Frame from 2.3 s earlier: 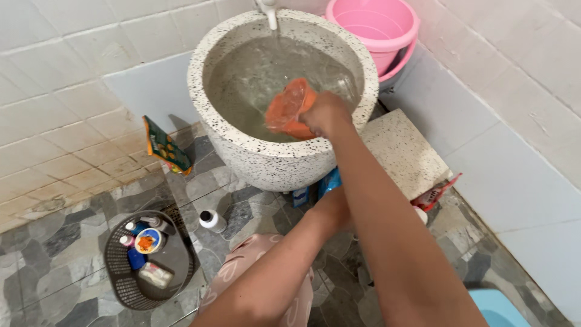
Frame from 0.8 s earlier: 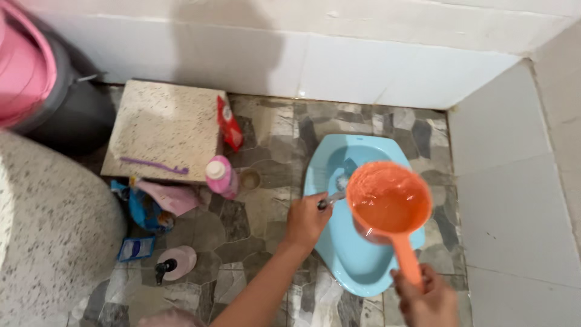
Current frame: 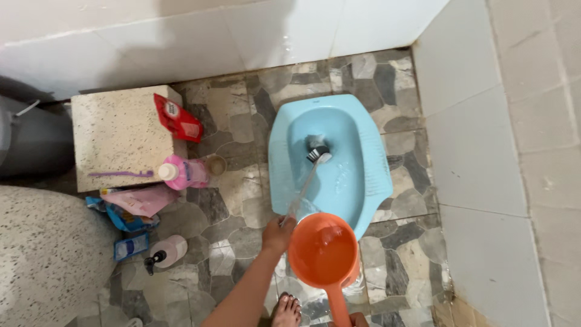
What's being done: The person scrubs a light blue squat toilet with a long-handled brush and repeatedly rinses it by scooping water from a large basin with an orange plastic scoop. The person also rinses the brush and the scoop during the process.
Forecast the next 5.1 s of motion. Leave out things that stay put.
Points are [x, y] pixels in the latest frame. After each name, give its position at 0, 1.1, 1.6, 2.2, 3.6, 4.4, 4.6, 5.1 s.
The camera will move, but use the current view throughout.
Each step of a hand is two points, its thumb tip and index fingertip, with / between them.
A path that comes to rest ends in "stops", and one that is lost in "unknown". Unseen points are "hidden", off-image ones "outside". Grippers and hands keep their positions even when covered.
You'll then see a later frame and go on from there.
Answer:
orange plastic water scoop: [324, 253] [335, 260] [327, 227] [391, 120] [390, 174] [376, 168] [337, 164] [261, 163]
long-handled toilet brush: [304, 186] [304, 185] [291, 190] [296, 193] [304, 172] [293, 199] [291, 201] [294, 193]
left hand: [293, 217]/[291, 220] [286, 210]/[285, 231] [282, 208]/[282, 227] [289, 219]/[293, 227] [309, 192]/[315, 206] [309, 212]/[306, 236] [296, 204]/[301, 246] [284, 206]/[292, 225]
right hand: [330, 297]/[338, 297] outside/[350, 317] [315, 291]/[312, 275] [304, 190]/[315, 177] [301, 189]/[303, 190] [311, 227]/[327, 212] [295, 232]/[308, 213] [277, 238]/[277, 211]

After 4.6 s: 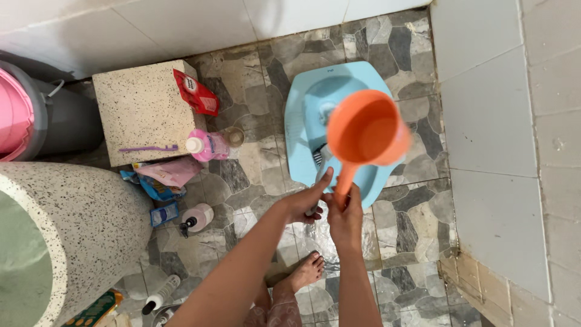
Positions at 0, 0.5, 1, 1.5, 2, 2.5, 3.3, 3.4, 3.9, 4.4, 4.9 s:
orange plastic water scoop: [367, 131] [292, 132] [294, 148] [293, 154] [267, 140] [266, 159] [274, 164] [273, 164] [271, 170] [277, 172] [276, 175]
long-handled toilet brush: [321, 167] [325, 159] [311, 179] [316, 187] [330, 194] [327, 193] [314, 167] [314, 167] [312, 162] stops
left hand: [327, 170]/[331, 207] [316, 172]/[322, 189] [312, 183]/[312, 202] [302, 192]/[308, 201] [281, 184]/[282, 198] [281, 195]/[282, 199] [286, 200]/[286, 206] [285, 200]/[285, 207] [281, 209]/[279, 215] [286, 208]/[286, 215] [284, 211]/[284, 218]
right hand: [328, 196]/[339, 178] [311, 200]/[309, 176] [327, 189]/[321, 190] [313, 195]/[310, 198] [331, 234]/[339, 221] [329, 232]/[336, 214] [311, 207]/[321, 190] [312, 213]/[321, 196] [313, 199]/[322, 184] [320, 199]/[326, 181] [321, 200]/[327, 182]

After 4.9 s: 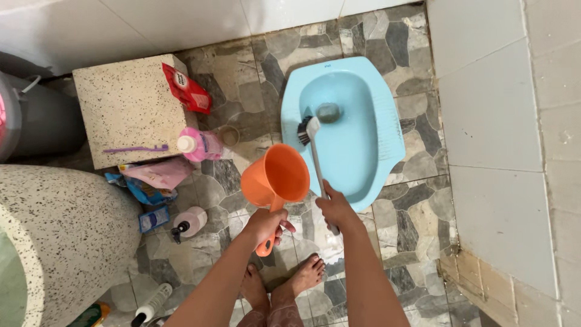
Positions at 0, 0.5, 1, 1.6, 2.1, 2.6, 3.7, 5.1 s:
orange plastic water scoop: [276, 178] [276, 180] [293, 191] [295, 197] [267, 241] [279, 265] [311, 244] outside
long-handled toilet brush: [317, 165] [326, 175] [343, 206] [344, 192] [322, 224] [327, 235] [340, 198] hidden
left hand: [285, 216]/[285, 223] [285, 220]/[283, 227] [299, 231]/[299, 238] [305, 235]/[304, 245] [278, 279]/[278, 284] [284, 304]/[283, 311] [313, 275]/[309, 288] outside
right hand: [322, 204]/[327, 185] [329, 210]/[334, 188] [351, 255]/[356, 231] [332, 223]/[337, 225] [305, 246]/[300, 257] [302, 264]/[309, 268] [326, 252]/[320, 252] outside

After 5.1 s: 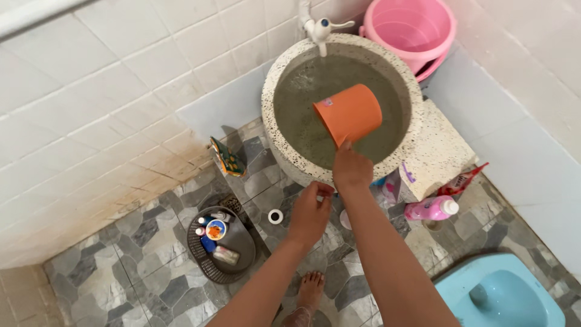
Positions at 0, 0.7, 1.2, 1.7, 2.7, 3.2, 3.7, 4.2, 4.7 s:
orange plastic water scoop: [348, 115] [355, 115] [503, 222] [476, 314] [499, 300] outside outside outside outside
left hand: [328, 197]/[330, 192] [337, 213]/[344, 216] [422, 270]/[427, 280] [423, 313]/[420, 309] [464, 316]/[461, 306] outside/[458, 325] outside outside outside
right hand: [344, 158]/[351, 145] [339, 152]/[342, 165] [464, 268]/[458, 280] [453, 324]/outside [496, 302]/[490, 301] outside outside outside outside

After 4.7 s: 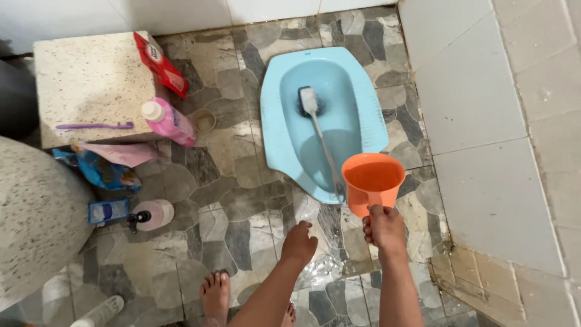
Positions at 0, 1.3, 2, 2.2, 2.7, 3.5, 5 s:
orange plastic water scoop: [372, 183] [384, 138] [454, 96] [470, 89] [415, 98] [116, 165] outside
long-handled toilet brush: [323, 144] [338, 133] [356, 110] [361, 122] [342, 150] [217, 208] hidden
left hand: [313, 238]/[310, 224] [360, 181]/[355, 178] [375, 129]/[368, 120] [374, 124]/[363, 123] [337, 149]/[322, 154] [198, 219]/[190, 220] [80, 305]/[83, 316]
right hand: [374, 207]/[369, 213] [383, 170]/[391, 170] [441, 175]/[457, 168] [454, 176]/[473, 167] [413, 200]/[415, 159] [181, 315]/[215, 277] outside

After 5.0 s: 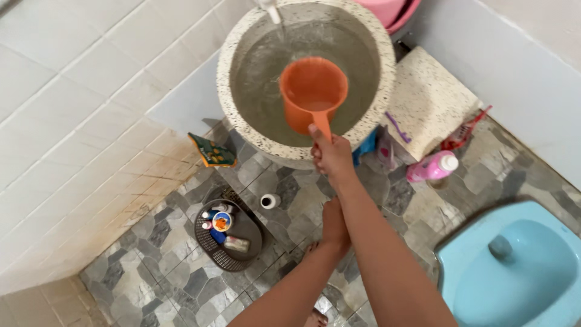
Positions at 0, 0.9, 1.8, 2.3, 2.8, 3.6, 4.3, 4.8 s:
orange plastic water scoop: [313, 94] outside outside outside outside outside outside outside
long-handled toilet brush: hidden [519, 285] [524, 315] [523, 320] outside outside outside outside
left hand: [355, 211]/[352, 217] [511, 264]/[497, 263] [508, 292]/[496, 290] [517, 312]/[506, 305] outside/[546, 318] outside outside outside
right hand: [312, 126]/[320, 146] outside outside outside outside outside outside outside

